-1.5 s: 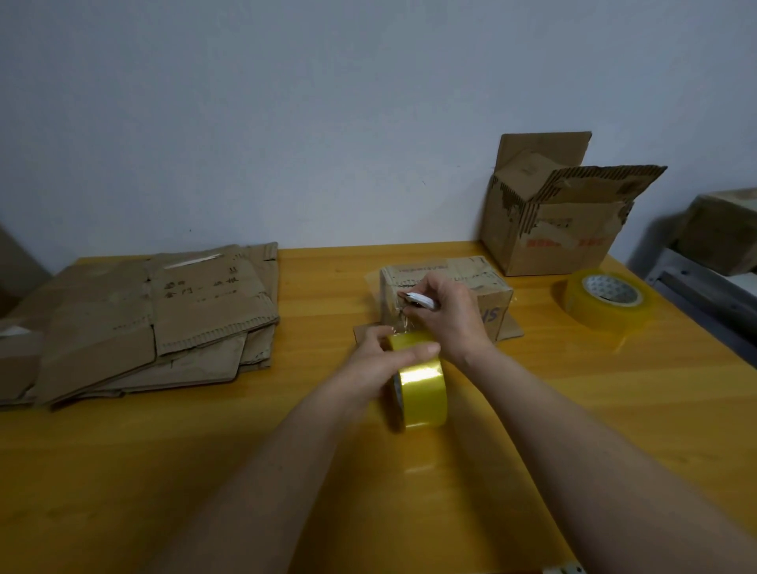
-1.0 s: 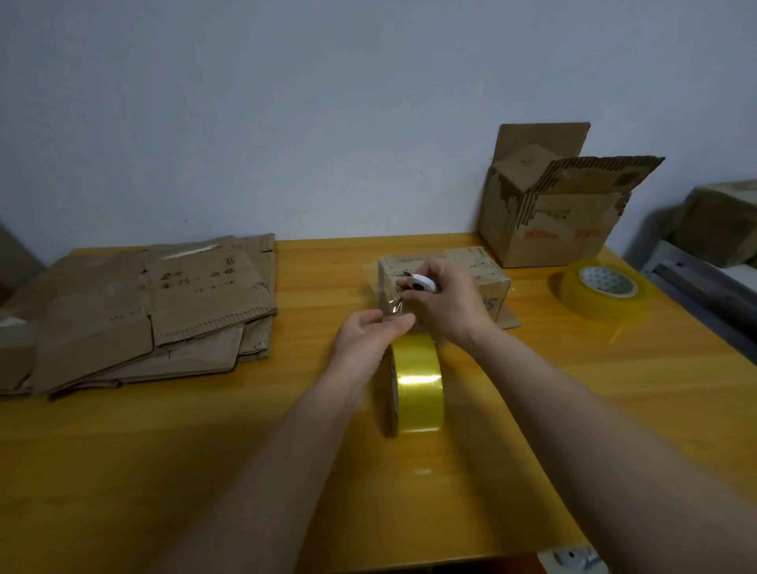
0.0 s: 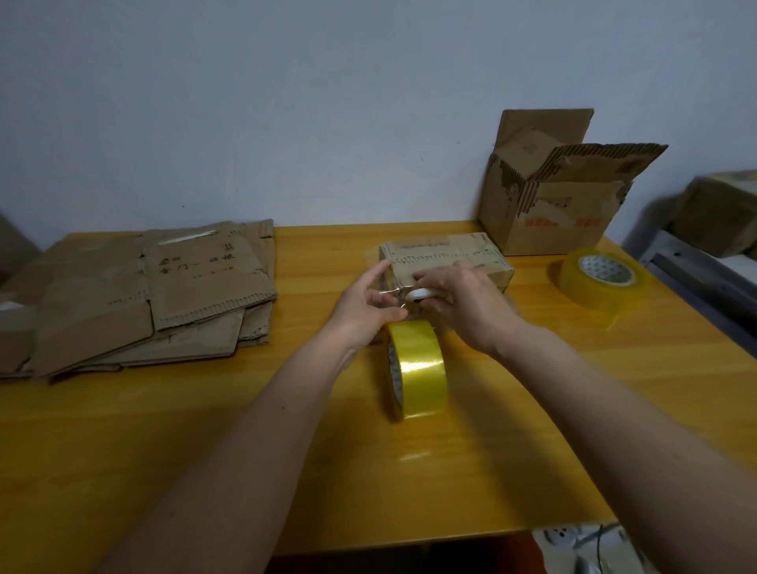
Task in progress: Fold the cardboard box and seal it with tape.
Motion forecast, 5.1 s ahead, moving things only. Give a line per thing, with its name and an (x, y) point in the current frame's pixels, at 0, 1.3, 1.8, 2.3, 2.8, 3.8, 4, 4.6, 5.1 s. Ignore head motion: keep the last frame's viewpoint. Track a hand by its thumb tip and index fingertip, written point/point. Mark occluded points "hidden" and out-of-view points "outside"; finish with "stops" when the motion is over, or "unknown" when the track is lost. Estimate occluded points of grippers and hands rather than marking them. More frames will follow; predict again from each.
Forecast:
yellow packing tape roll: (418, 369) (412, 373) (412, 375) (416, 375) (417, 378) (473, 353) (550, 338) (617, 380) (617, 380)
small white box cutter: (422, 293) (462, 296) (468, 352) hidden hidden hidden (485, 359) stops
small cardboard box with blue lettering: (446, 275) (446, 275) (446, 275) (461, 274) (462, 278) (462, 278) (462, 278) (462, 281) (411, 311)
left hand: (407, 318)/(390, 261) (418, 323)/(377, 276) (415, 320)/(382, 288) (399, 317)/(367, 271) (386, 312)/(377, 305) (460, 301)/(463, 306) (522, 312)/(530, 317) (436, 233)/(442, 224) (391, 269)/(391, 247)
right hand: (424, 298)/(409, 281) (457, 301)/(456, 297) (461, 300)/(463, 295) (439, 283)/(422, 262) (400, 315)/(404, 319) (454, 355)/(464, 332) (538, 355)/(551, 303) (526, 322)/(524, 301) (455, 259)/(421, 274)

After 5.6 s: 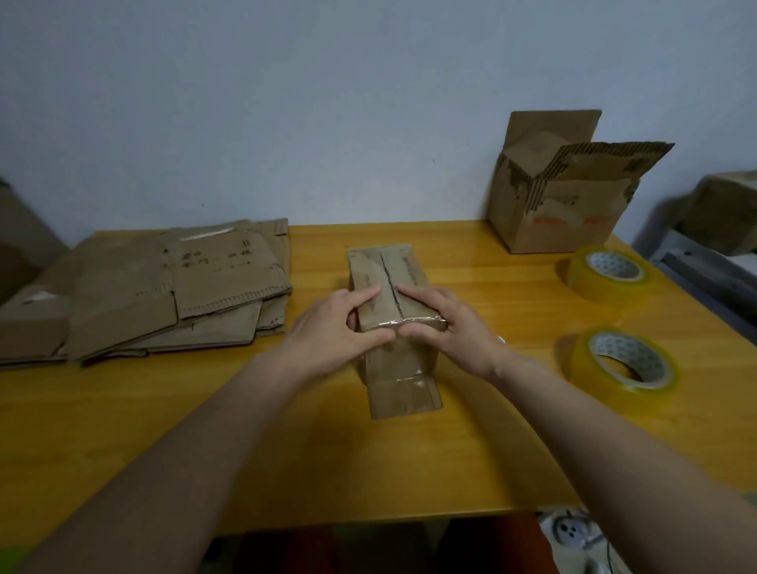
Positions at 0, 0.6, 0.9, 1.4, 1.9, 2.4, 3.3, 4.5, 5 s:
small cardboard box with blue lettering: (394, 317) (389, 322) (387, 320) (383, 312) (365, 318) (361, 297) (383, 309) (438, 205) (441, 200)
left hand: (397, 333)/(381, 278) (391, 332)/(386, 288) (390, 353)/(377, 297) (374, 284)/(382, 297) (334, 302)/(336, 306) (292, 298)/(257, 254) (381, 317)/(337, 251) (430, 263)/(430, 231) (215, 313)/(196, 287)
right hand: (399, 329)/(397, 287) (401, 300)/(393, 293) (419, 277)/(399, 288) (418, 273)/(410, 264) (427, 313)/(422, 337) (387, 314)/(385, 248) (419, 336)/(427, 277) (500, 226)/(496, 168) (269, 290)/(285, 275)

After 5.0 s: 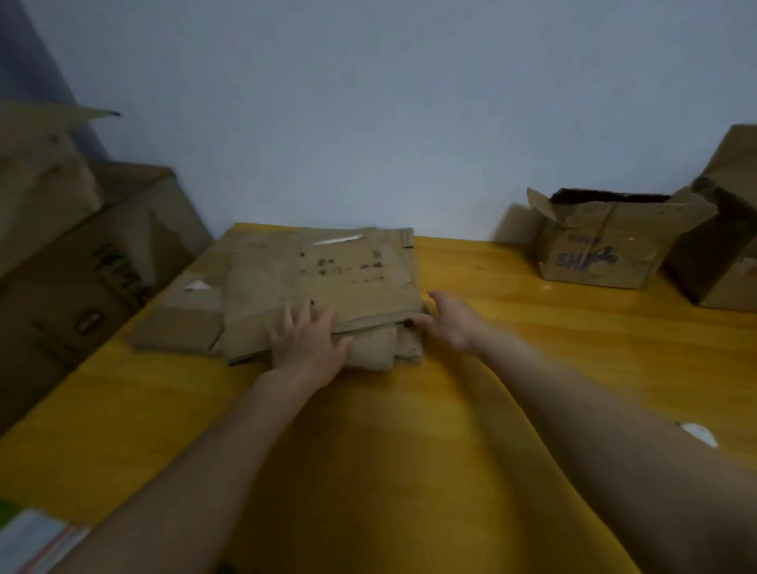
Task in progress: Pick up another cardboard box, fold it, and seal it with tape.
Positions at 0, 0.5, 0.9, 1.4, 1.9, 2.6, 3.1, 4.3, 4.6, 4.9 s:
cardboard box with black handwriting: (317, 290) (330, 289) (496, 233) (586, 375) (580, 382) (558, 359) (538, 338) (566, 386) (566, 383) (559, 384)
left hand: (352, 333)/(334, 300) (343, 347)/(290, 293) (437, 252)/(458, 243) (673, 279)/(685, 296) (612, 281)/(606, 310) (477, 269)/(482, 268) (455, 259)/(454, 257) (574, 338)/(495, 277) (549, 344)/(499, 279) (579, 372)/(546, 323)
right hand: (407, 315)/(421, 298) (417, 302)/(406, 305) (635, 194)/(588, 210) (664, 248)/(612, 270) (673, 297)/(637, 297) outside (718, 330)/(710, 321) (723, 376)/(727, 328) (707, 365)/(713, 315) (632, 376)/(661, 335)

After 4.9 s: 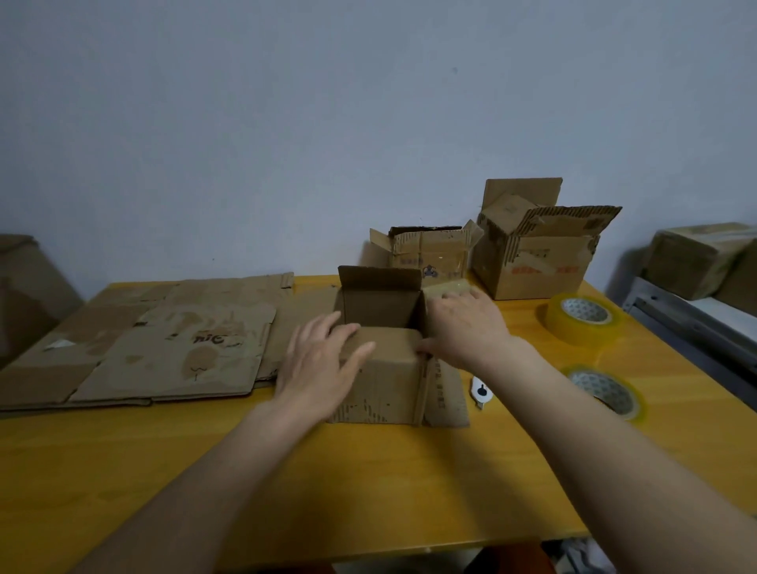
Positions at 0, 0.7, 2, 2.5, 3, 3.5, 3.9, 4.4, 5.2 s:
yellow packing tape roll: (603, 399) (603, 399) (603, 399) (603, 399) (652, 388) (532, 298) (476, 275) (449, 276) (417, 280)
cardboard box with black handwriting: (381, 361) (376, 357) (395, 395) (441, 386) (445, 378) stops
left hand: (371, 342)/(357, 316) (317, 307)/(239, 288) (403, 423)/(420, 333) (508, 381)/(468, 318) (521, 360)/(478, 309) (453, 296)/(443, 288) (401, 289)/(404, 294) (367, 292)/(371, 301) (354, 323)/(360, 331)
right hand: (410, 340)/(427, 311) (378, 338)/(389, 306) (435, 343)/(411, 326) (559, 357)/(554, 321) (578, 382)/(579, 366) (472, 304)/(472, 290) (471, 293)/(503, 241) (469, 293)/(474, 264) (453, 282)/(456, 269)

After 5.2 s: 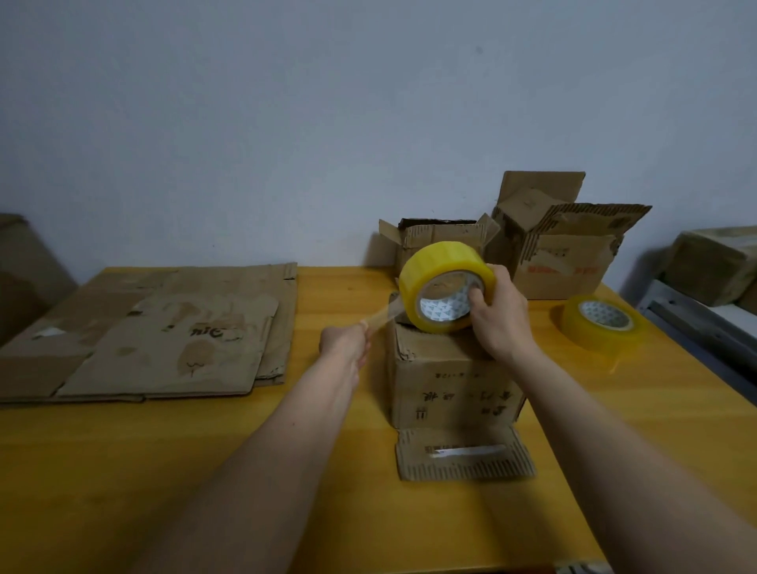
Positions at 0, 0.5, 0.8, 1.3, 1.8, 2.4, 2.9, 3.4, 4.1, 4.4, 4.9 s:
yellow packing tape roll: (447, 288) (453, 289) (450, 290) (492, 284) (489, 290) (524, 283) (561, 285) (567, 307) (524, 341) (475, 371) (449, 421)
cardboard box with black handwriting: (455, 376) (461, 374) (463, 371) (472, 369) (468, 372) (476, 370) (480, 368) (482, 366) (415, 363) (414, 321) (419, 321)
left hand: (362, 322)/(368, 331) (390, 323)/(357, 303) (452, 350)/(398, 285) (445, 349)/(404, 288) (449, 337)/(411, 292) (466, 341)/(411, 292) (468, 344)/(414, 292) (467, 344)/(414, 293) (492, 367)/(470, 306) (423, 338)/(454, 308) (397, 324)/(427, 301)
right hand: (472, 283)/(475, 269) (477, 287)/(480, 272) (469, 290)/(474, 285) (518, 275)/(519, 254) (500, 289)/(505, 284) (535, 276)/(542, 272) (586, 278)/(584, 256) (589, 298)/(584, 280) (525, 347)/(533, 336) (486, 352)/(467, 355) (438, 367)/(433, 377)

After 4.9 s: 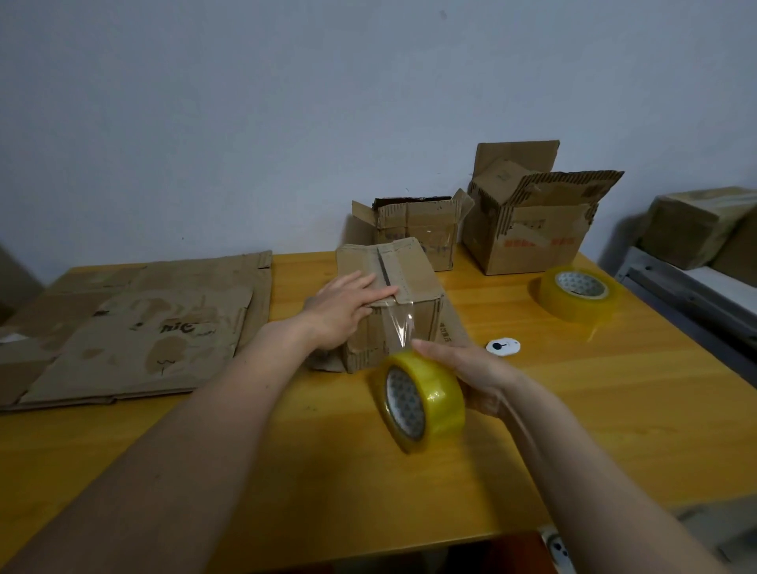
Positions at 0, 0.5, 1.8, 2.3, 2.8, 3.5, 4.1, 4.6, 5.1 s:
yellow packing tape roll: (421, 400) (419, 393) (419, 387) stops
small white box cutter: (503, 347) (503, 347) (416, 305) (419, 306) (423, 300) (426, 304) (419, 312) (469, 331) (476, 371)
cardboard box with black handwriting: (390, 302) (390, 300) (391, 298) (396, 291) (400, 292) (402, 292) (404, 290) stops
left hand: (369, 307)/(399, 282) (408, 313)/(396, 284) (406, 327)/(352, 310) (396, 323)/(362, 307) (399, 323)/(356, 312) (404, 323)/(355, 294) (403, 325)/(361, 292) (404, 327)/(360, 290) (414, 328)/(370, 292)
right hand: (408, 348)/(406, 357) (412, 341)/(410, 368) (418, 309)/(409, 282) (426, 311)/(418, 302) (428, 307)/(421, 293) (430, 310)/(425, 298) (420, 309)/(417, 301) (468, 333)/(470, 325) (420, 289)/(425, 259)

